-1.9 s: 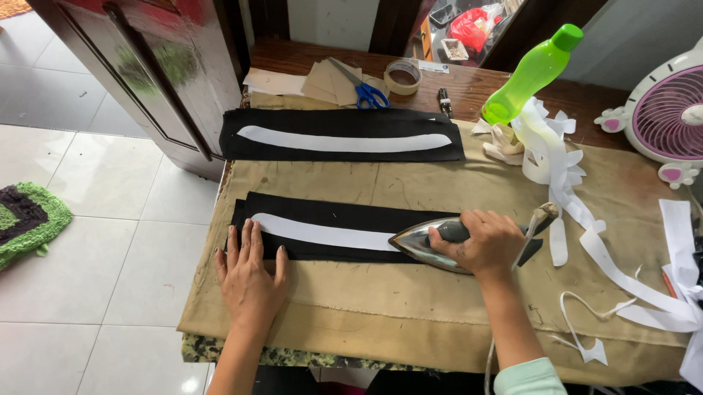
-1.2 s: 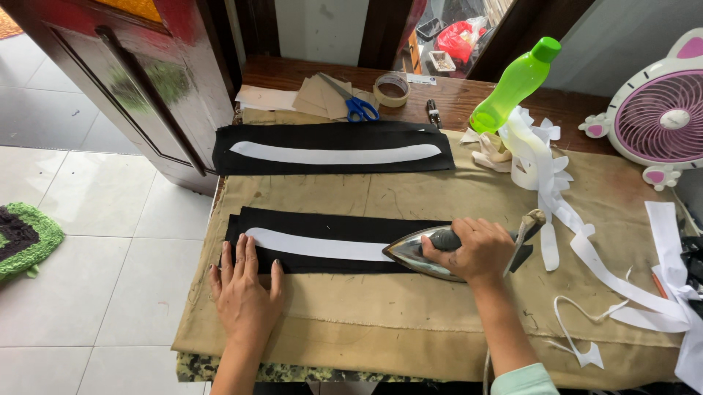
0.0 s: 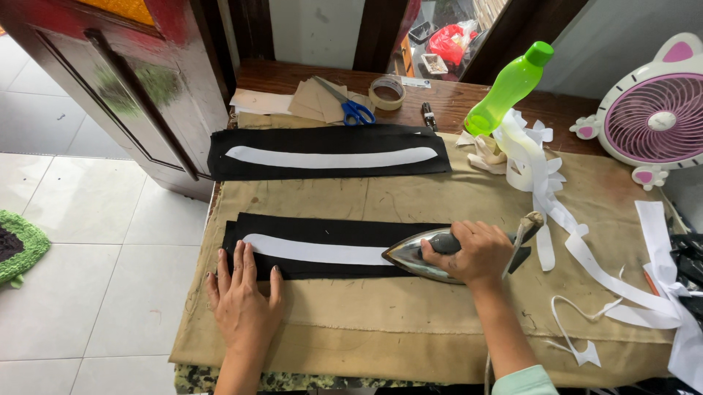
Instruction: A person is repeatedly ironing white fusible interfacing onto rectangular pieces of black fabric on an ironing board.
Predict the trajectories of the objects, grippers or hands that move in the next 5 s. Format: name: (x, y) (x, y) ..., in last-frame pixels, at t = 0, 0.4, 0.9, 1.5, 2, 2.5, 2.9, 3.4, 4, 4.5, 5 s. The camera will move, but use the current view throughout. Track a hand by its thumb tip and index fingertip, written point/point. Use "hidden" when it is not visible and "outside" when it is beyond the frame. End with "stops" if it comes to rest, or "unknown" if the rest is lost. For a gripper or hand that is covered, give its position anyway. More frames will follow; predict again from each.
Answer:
grey clothes iron: (448, 255) (449, 253) (448, 255) (381, 250) (365, 250) stops
left hand: (276, 277)/(247, 250) (277, 277)/(247, 249) (256, 274)/(236, 251) (234, 278)/(219, 257) (228, 279)/(216, 256) (227, 280)/(217, 257) (226, 281)/(216, 257) (258, 275)/(242, 249) (271, 276)/(254, 250) stops
right hand: (427, 242)/(462, 252) (428, 242)/(462, 252) (427, 242)/(462, 253) (352, 241)/(386, 246) (332, 238)/(369, 247) stops

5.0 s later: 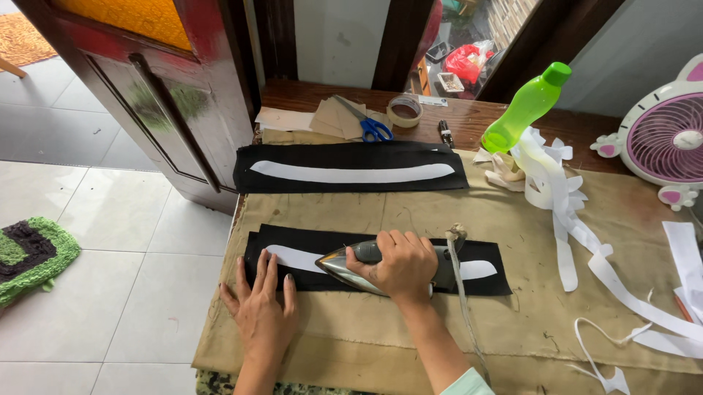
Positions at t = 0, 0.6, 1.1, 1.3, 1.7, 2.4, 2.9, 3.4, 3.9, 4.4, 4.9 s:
grey clothes iron: (384, 267) (436, 268) (485, 272) (479, 273) (356, 262) (287, 248) stops
left hand: (290, 287)/(274, 260) (286, 286)/(272, 262) (265, 289)/(257, 266) (226, 300)/(218, 280) (216, 305)/(208, 296) (214, 307)/(207, 298) (214, 307)/(207, 298) (213, 309)/(206, 300) (213, 309)/(207, 300) stops
right hand: (350, 252)/(387, 264) (407, 255)/(442, 266) (461, 252)/(494, 269) (462, 251)/(491, 270) (316, 245)/(351, 248) (236, 235)/(275, 239) stops

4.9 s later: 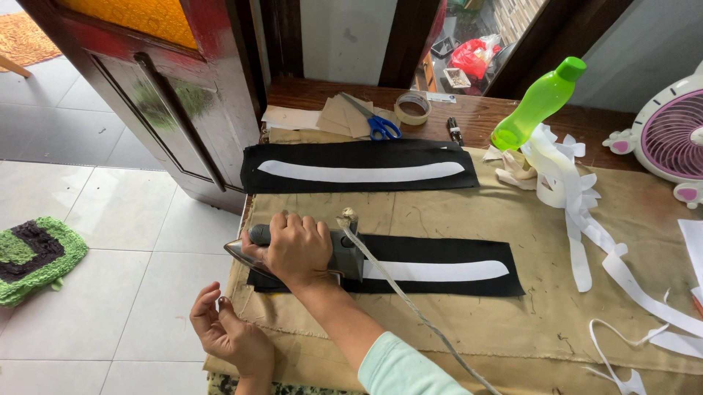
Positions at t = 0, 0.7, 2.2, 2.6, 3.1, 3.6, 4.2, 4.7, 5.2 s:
grey clothes iron: (297, 251) (296, 251) (296, 253) (297, 254) (297, 253) (297, 253) (298, 252) (365, 265) (447, 274)
left hand: (222, 309)/(221, 302) (223, 309)/(221, 302) (239, 314)/(230, 313) (253, 321)/(234, 311) (259, 301)/(236, 304) (216, 291)/(233, 293) (212, 294)/(229, 295) (242, 289)/(246, 286) (297, 273)/(281, 255)
right hand: (244, 236)/(285, 243) (245, 236)/(285, 243) (245, 235)/(285, 244) (245, 236)/(284, 243) (246, 236)/(285, 244) (244, 235)/(286, 244) (244, 237)/(285, 243) (323, 251)/(362, 254) (415, 268)/(448, 265)

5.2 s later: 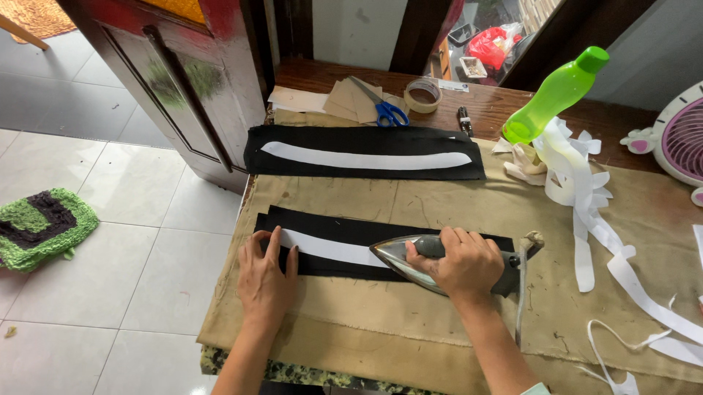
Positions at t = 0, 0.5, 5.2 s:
grey clothes iron: (444, 263) (448, 263) (539, 232)
long white interfacing scrap: (643, 301) (643, 301) (684, 304)
left hand: (294, 253)/(279, 235) (294, 255)/(280, 234) outside
right hand: (412, 255)/(446, 254) (416, 256)/(450, 254) (693, 377)/(697, 372)

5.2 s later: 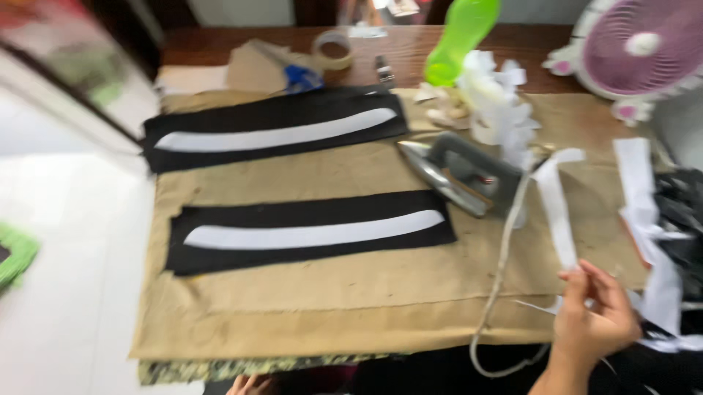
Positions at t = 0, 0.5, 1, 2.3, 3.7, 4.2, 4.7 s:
long white interfacing scrap: (558, 215) hidden hidden hidden hidden (533, 228) (533, 228)
long black fabric piece: hidden outside (229, 394) outside outside outside outside
left hand: (277, 384)/(282, 375) (268, 386)/(266, 393) (204, 391)/outside outside outside outside outside
right hand: (581, 274)/(585, 268) (356, 349)/(352, 341) outside (248, 391)/(264, 380) outside outside/(293, 394) (458, 335)/(463, 306)

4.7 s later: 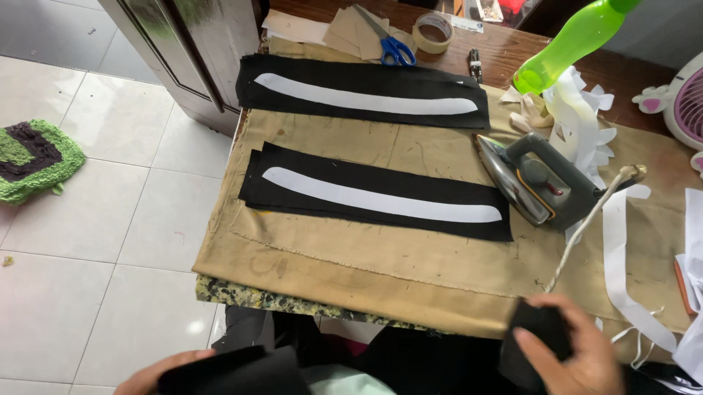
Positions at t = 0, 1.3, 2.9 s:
long black fabric piece: (258, 375) (505, 331) (428, 291)
black fabric piece: hidden (331, 336) (286, 277)
left hand: (193, 385)/(215, 357) (349, 363)/(356, 380) (283, 281)/(272, 276)
right hand: (523, 345)/(531, 319) (671, 338)/(652, 341) (322, 318)/(322, 317)

